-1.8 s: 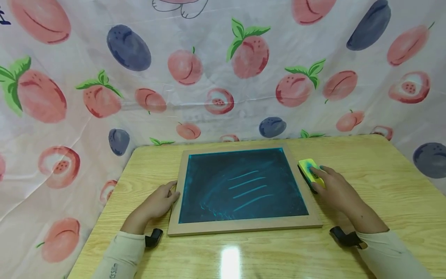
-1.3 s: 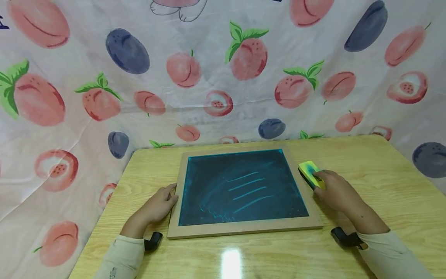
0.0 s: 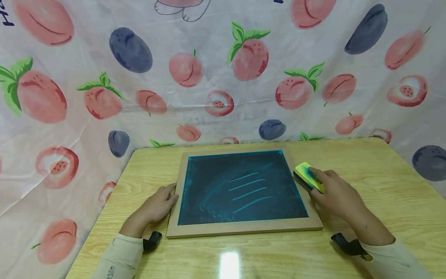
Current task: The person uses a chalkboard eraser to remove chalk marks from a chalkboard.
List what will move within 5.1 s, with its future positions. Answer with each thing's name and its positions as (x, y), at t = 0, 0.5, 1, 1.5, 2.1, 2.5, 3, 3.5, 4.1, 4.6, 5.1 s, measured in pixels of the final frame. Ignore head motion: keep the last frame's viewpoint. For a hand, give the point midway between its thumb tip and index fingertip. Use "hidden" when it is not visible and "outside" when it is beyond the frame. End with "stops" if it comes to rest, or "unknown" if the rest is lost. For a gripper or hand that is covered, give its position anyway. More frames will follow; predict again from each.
yellow chalkboard eraser: (309, 177) (294, 188) (292, 192) (289, 193) (271, 203) (264, 209) (275, 200) (288, 194) (285, 195) (268, 203) (254, 210)
right hand: (312, 178) (296, 191) (293, 196) (291, 197) (272, 209) (266, 215) (276, 206) (289, 198) (284, 200) (268, 210) (256, 216)

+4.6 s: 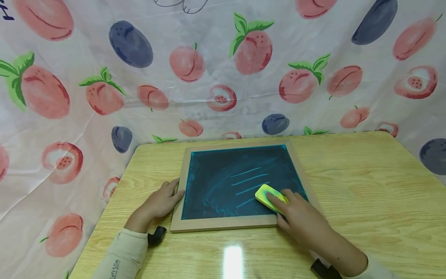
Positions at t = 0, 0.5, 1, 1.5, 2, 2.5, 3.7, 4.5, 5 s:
yellow chalkboard eraser: (272, 198) (258, 205) (261, 203) (280, 195) (286, 193) (277, 195) (254, 203) (284, 184) (284, 183)
right hand: (272, 205) (259, 212) (261, 211) (279, 203) (286, 199) (276, 203) (254, 211) (285, 191) (284, 190)

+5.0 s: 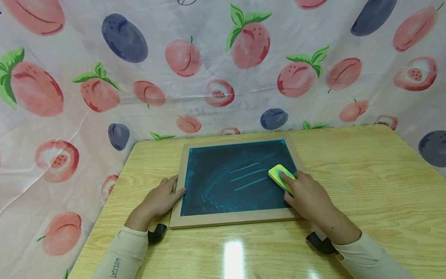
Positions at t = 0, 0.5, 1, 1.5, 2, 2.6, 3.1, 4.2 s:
yellow chalkboard eraser: (284, 178) (268, 183) (258, 189) (255, 191) (276, 180) (280, 178) (260, 187) (269, 183)
right hand: (284, 184) (270, 189) (261, 194) (259, 196) (277, 186) (280, 184) (262, 194) (270, 189)

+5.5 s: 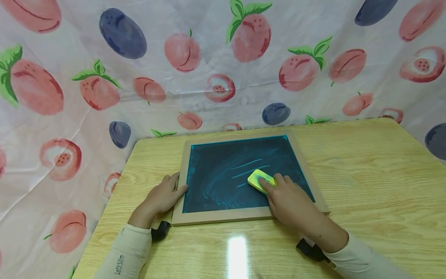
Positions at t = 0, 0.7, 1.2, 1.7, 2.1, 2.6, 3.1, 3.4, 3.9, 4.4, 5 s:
yellow chalkboard eraser: (263, 182) (240, 192) (255, 186) (274, 177) (288, 167) (281, 168) (255, 185) (248, 192) (247, 194) (253, 186) (280, 166)
right hand: (264, 188) (241, 198) (257, 192) (274, 183) (289, 171) (280, 174) (256, 192) (249, 198) (249, 201) (258, 193) (282, 173)

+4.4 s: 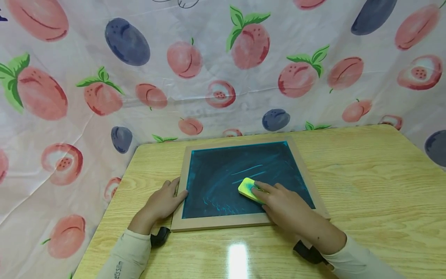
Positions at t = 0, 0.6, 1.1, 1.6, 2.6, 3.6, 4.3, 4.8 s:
yellow chalkboard eraser: (253, 191) (280, 171) (278, 170) (258, 179) (243, 193) (263, 176) (224, 199) (233, 193)
right hand: (258, 198) (282, 177) (280, 177) (260, 187) (246, 202) (265, 184) (227, 209) (237, 201)

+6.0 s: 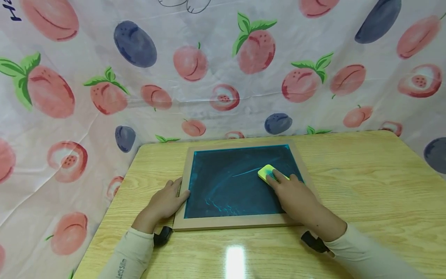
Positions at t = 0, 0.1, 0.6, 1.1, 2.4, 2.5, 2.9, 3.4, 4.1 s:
yellow chalkboard eraser: (272, 176) (262, 179) (232, 194) (246, 185) (262, 170) (256, 173) (227, 193) (224, 194) (272, 166)
right hand: (272, 183) (264, 187) (235, 202) (249, 192) (263, 176) (256, 179) (229, 201) (227, 200) (272, 170)

